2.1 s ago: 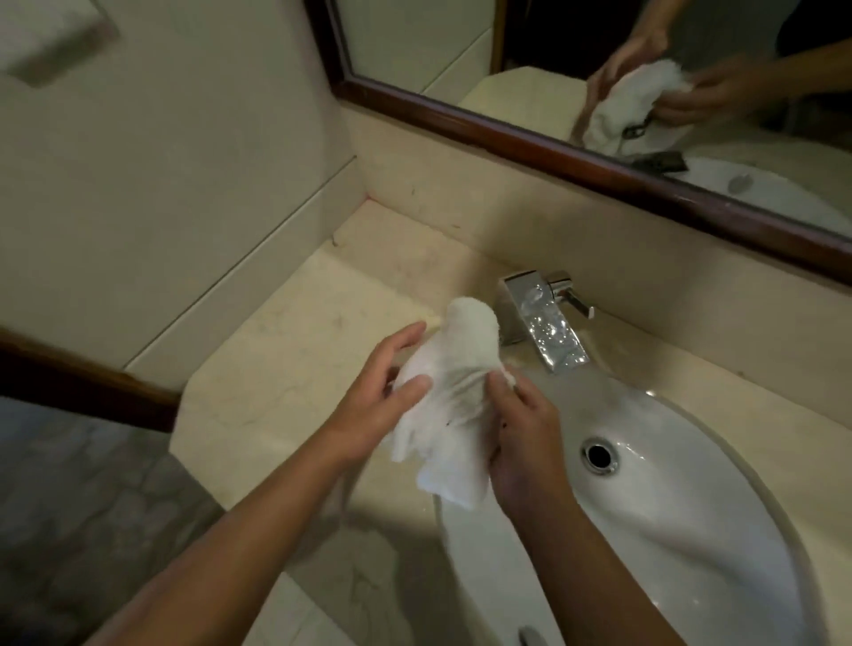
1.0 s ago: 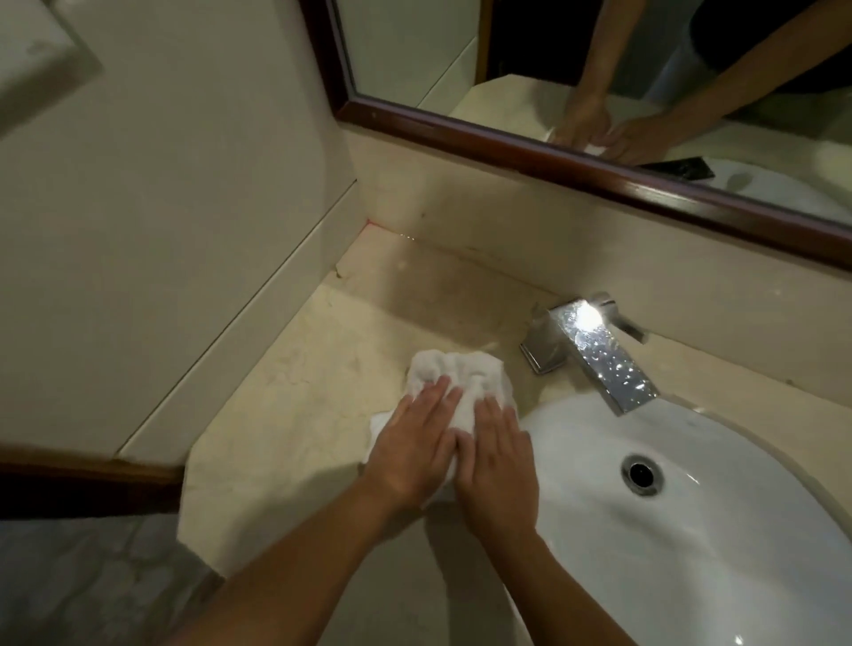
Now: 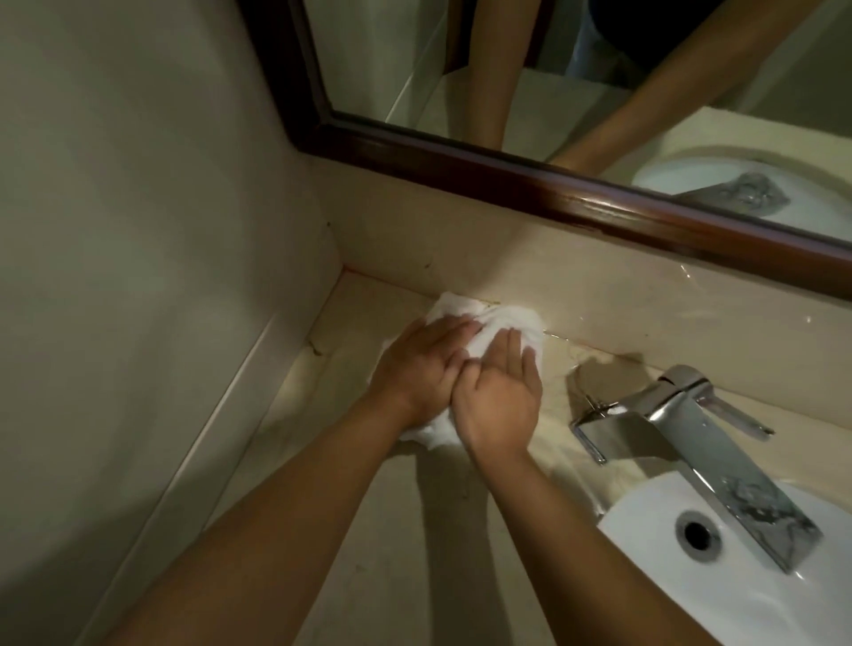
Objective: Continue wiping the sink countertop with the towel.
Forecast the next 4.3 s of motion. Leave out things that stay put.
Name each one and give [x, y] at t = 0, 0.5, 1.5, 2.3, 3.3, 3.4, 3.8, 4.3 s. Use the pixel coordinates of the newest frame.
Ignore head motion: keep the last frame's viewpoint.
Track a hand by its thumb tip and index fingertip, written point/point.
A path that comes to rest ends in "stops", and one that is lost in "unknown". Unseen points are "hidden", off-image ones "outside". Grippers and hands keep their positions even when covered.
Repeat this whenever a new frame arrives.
white towel with red flower emblem: [477, 344] [358, 320] [527, 366] [512, 398] [471, 433] [457, 466] outside [288, 489]
left hand: [464, 351]/[473, 328] [372, 346]/[355, 319] [500, 454]/[510, 364] [491, 440]/[504, 417] [475, 505]/[471, 443] [458, 538]/[460, 479] outside [299, 565]/[283, 490]
right hand: [478, 361]/[499, 347] [365, 323]/[377, 289] [508, 437]/[528, 383] [496, 435]/[521, 412] [468, 483]/[486, 425] [445, 527]/[466, 462] outside [285, 544]/[288, 461]

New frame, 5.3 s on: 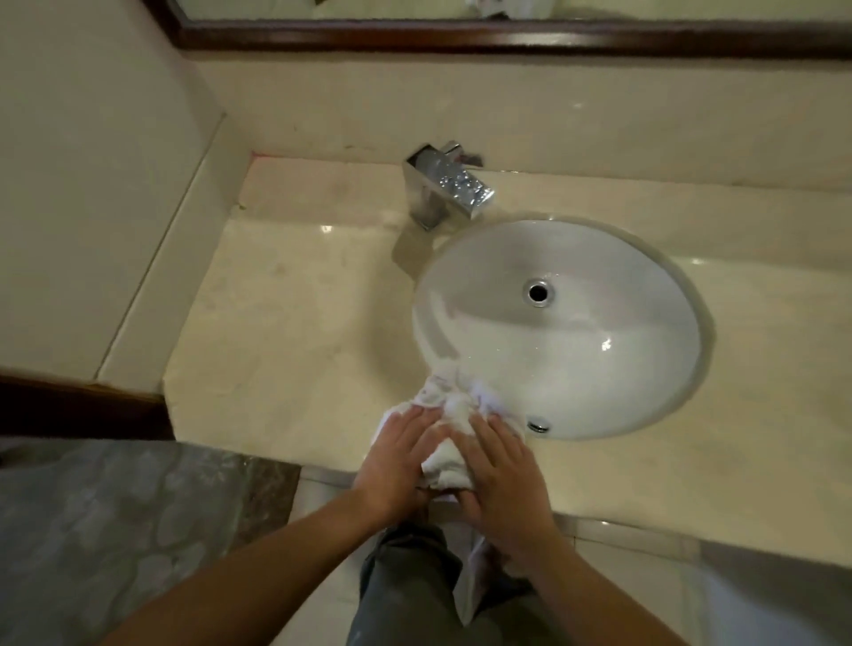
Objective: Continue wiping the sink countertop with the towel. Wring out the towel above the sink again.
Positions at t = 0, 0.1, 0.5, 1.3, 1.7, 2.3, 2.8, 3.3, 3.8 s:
white towel with red flower emblem: [450, 424] [494, 433] [493, 425] [752, 457] outside outside [842, 325] [831, 258] [749, 93]
left hand: [462, 490]/[451, 423] [505, 500]/[493, 434] [474, 470]/[476, 426] [746, 517]/[737, 468] outside outside [828, 371]/[819, 325] [824, 248]/[779, 180] outside
right hand: [455, 486]/[455, 433] [499, 497]/[502, 433] [469, 481]/[488, 428] [754, 517]/[762, 469] outside outside [824, 372]/[828, 340] outside [809, 58]/[753, 63]

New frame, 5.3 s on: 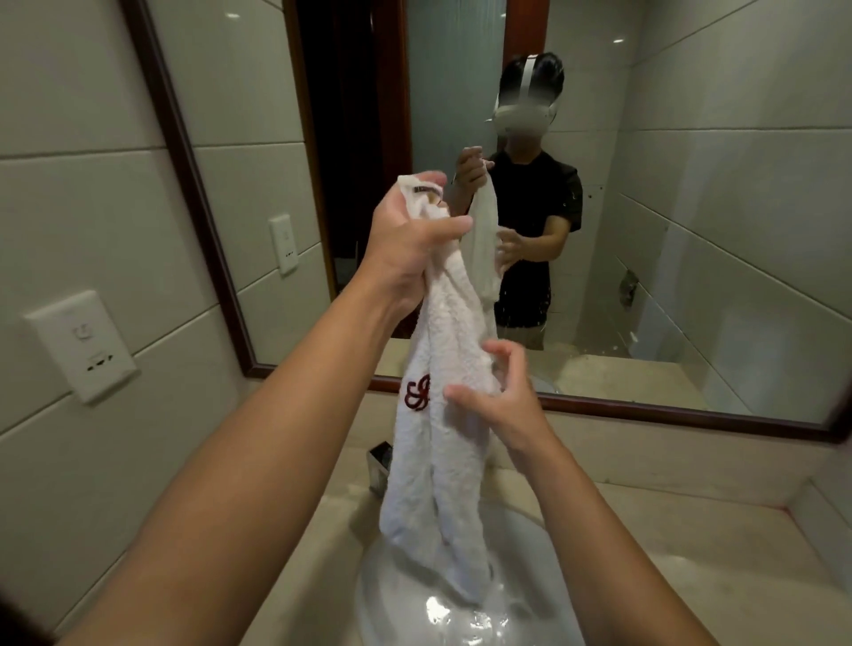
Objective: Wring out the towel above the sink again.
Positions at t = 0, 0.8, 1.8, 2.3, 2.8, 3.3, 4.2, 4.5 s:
white towel with red flower emblem: [442, 400] [411, 408] [462, 406] [447, 342] [422, 348] [458, 364] [444, 374] [419, 402]
left hand: [469, 223]/[449, 189] [350, 230]/[351, 222] [477, 394]/[472, 346] [424, 323]/[410, 290] [420, 307]/[403, 296] [444, 346]/[420, 318] [439, 341]/[431, 346] [461, 389]/[453, 387]
right hand: [431, 397]/[468, 350] [432, 410]/[434, 410] [464, 397]/[456, 355] [485, 358]/[490, 337] [468, 359]/[455, 360] [462, 364]/[458, 364] [471, 351]/[483, 360] [416, 408]/[432, 410]

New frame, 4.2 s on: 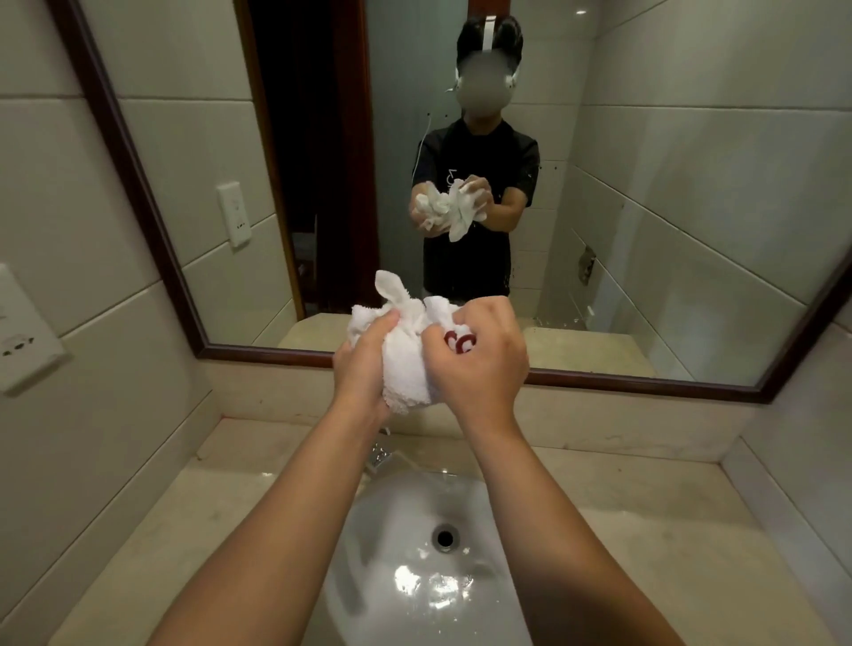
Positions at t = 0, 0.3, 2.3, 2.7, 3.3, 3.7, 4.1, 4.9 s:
white towel with red flower emblem: [410, 349] [385, 379] [415, 407] [409, 413] [400, 413] [422, 405] [414, 400] [441, 418]
left hand: [404, 315]/[397, 322] [428, 365]/[420, 363] [422, 363]/[413, 349] [421, 377]/[414, 363] [413, 395]/[420, 408] [424, 388]/[450, 404] [419, 372]/[419, 382] [444, 395]/[431, 369]
right hand: [438, 325]/[450, 334] [382, 385]/[398, 387] unknown

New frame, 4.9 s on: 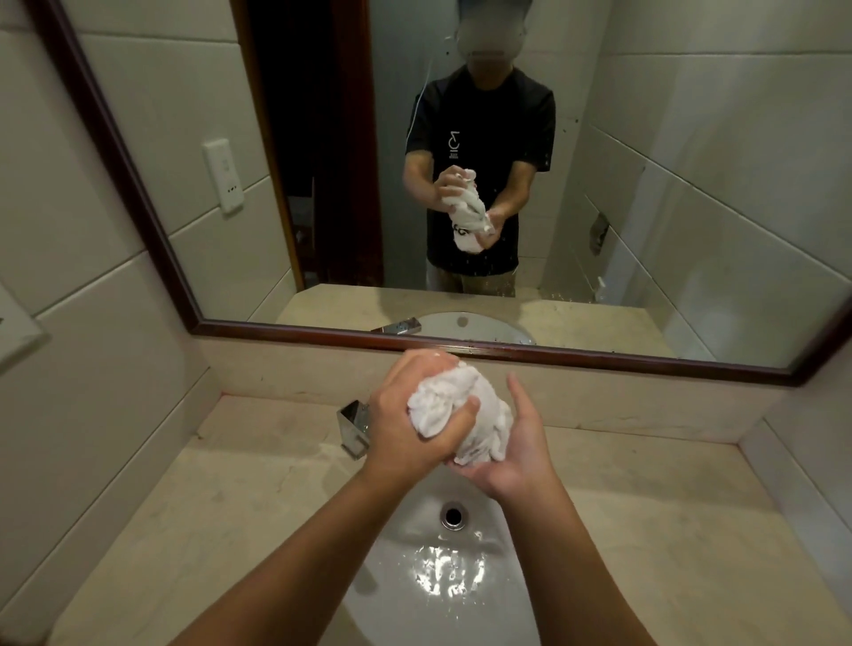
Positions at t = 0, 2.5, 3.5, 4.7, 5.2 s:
white towel with red flower emblem: [463, 413] [439, 415] [452, 424] [427, 503] [488, 402]
left hand: [471, 391]/[455, 362] [417, 360]/[443, 387] [444, 396]/[430, 381] unknown
right hand: [493, 375]/[441, 391] [468, 393]/[477, 400] [476, 386]/[464, 389] [415, 449]/[431, 468] [405, 439]/[427, 464]

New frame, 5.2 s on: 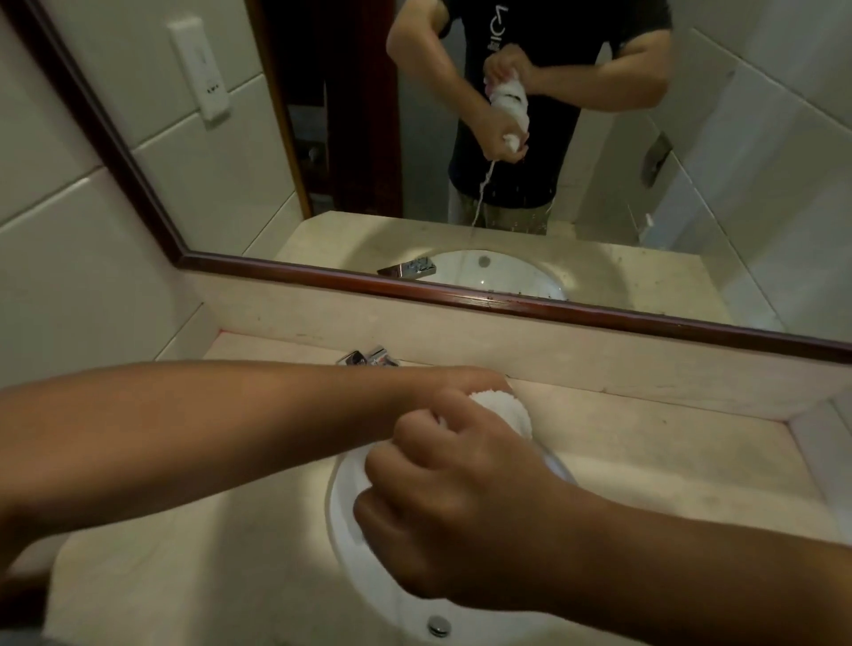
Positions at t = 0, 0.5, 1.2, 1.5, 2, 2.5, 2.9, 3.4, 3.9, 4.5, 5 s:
white towel with red flower emblem: [501, 413] [454, 409] [473, 380] [474, 387] [460, 390] [455, 388] [446, 421] [438, 445] [459, 328] [447, 388] [401, 400]
right hand: [378, 461]/[408, 491] [435, 388]/[456, 399] [516, 356]/[484, 358] [497, 397]/[486, 385] [520, 393]/[528, 428] [475, 407]/[470, 412] [522, 334]/[486, 330] [484, 362]/[446, 350] [625, 311]/[596, 263] [642, 286]/[631, 259] [484, 246]/[512, 129]

